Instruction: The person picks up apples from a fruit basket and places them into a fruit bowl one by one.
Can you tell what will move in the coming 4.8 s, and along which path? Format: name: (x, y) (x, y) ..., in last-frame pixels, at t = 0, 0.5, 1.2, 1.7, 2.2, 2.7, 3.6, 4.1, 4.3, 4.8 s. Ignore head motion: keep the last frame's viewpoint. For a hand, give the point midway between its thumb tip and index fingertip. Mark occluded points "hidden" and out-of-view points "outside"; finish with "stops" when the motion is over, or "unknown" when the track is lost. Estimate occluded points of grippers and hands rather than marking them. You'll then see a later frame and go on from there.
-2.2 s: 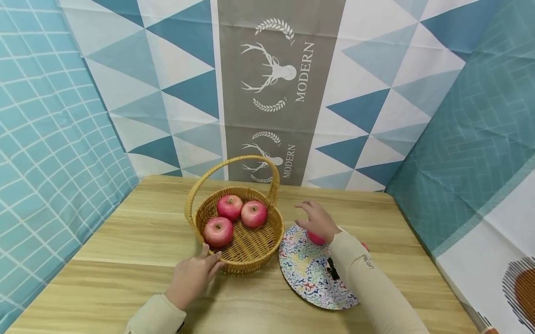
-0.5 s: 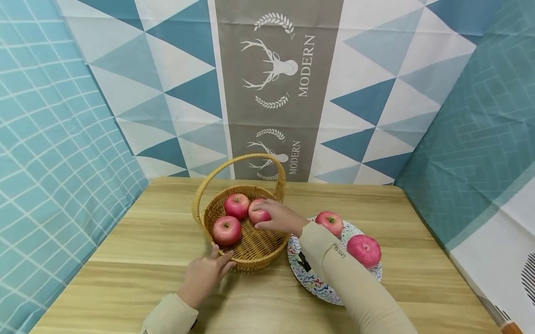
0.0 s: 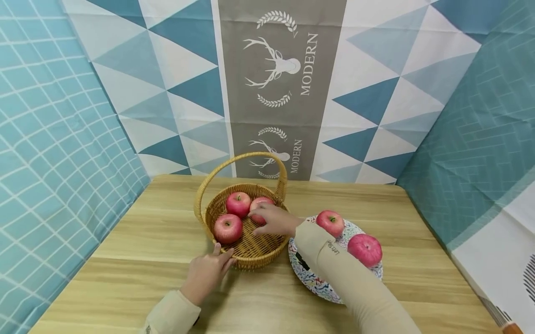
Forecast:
red apple: (228, 228) (228, 228) (228, 228) (228, 228) (223, 232) (225, 230) (225, 226) (235, 221) (236, 221) (248, 215)
right hand: (245, 225) (239, 226) (224, 234) (218, 229) (215, 234) (220, 232) (220, 226) (231, 221) (231, 221) (245, 217)

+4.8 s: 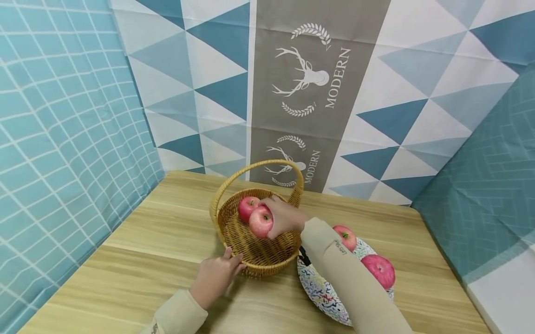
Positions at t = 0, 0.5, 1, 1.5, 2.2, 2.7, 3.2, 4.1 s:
red apple: (262, 222) (268, 222) (279, 229) (288, 231) (298, 229) (312, 235) (327, 233) (326, 241)
right hand: (258, 223) (264, 225) (271, 230) (282, 232) (295, 231) (307, 238) (323, 237) (321, 245)

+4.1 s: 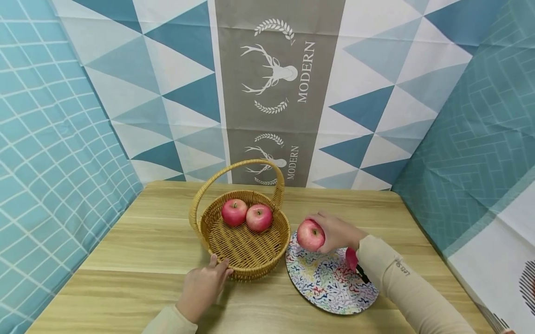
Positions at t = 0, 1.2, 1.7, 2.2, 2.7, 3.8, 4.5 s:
red apple: (311, 235) (305, 250) stops
right hand: (306, 240) (300, 253) (297, 256) (299, 252) (294, 238) (282, 226) (283, 227)

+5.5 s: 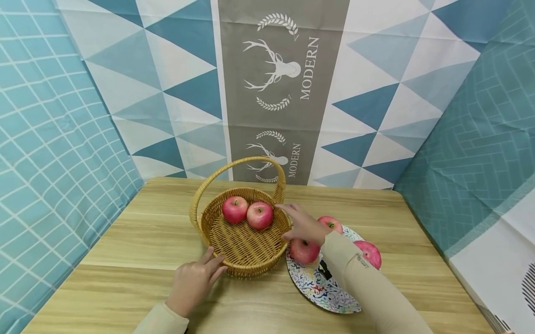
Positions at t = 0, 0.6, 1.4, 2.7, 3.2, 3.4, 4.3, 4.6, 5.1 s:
red apple: (260, 215) (260, 215) (260, 215) (259, 217) (258, 220) (259, 222) (259, 227) (258, 229) (252, 225)
right hand: (274, 222) (262, 211) (254, 205) (252, 215) (256, 221) (257, 223) (253, 227) (252, 230) (247, 225)

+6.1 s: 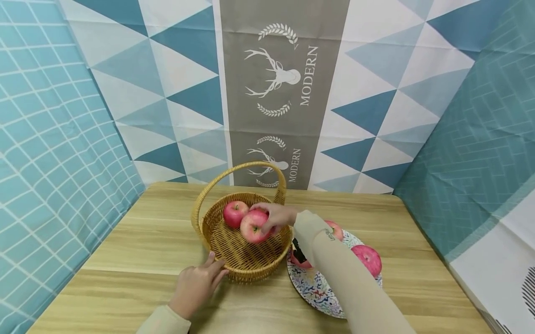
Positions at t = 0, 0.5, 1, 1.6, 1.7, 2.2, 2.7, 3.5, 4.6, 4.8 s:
red apple: (256, 226) (259, 224) (264, 224) (277, 227) (279, 229) (301, 239) (323, 254) (326, 277) (319, 282) (318, 283)
right hand: (250, 224) (254, 221) (260, 218) (276, 222) (279, 225) (302, 234) (324, 247) (328, 272) (319, 278) (317, 279)

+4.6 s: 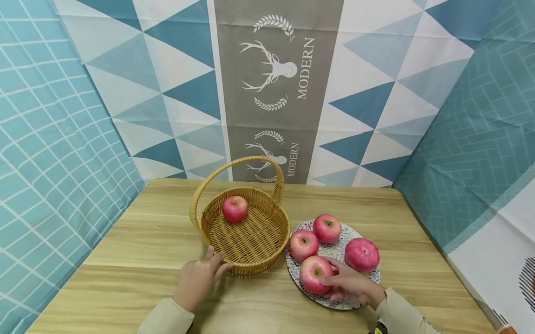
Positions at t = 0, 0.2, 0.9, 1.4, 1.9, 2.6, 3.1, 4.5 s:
right hand: (317, 271) (315, 272) (322, 269) (334, 258) (333, 237) (306, 225) (287, 220) (247, 216)

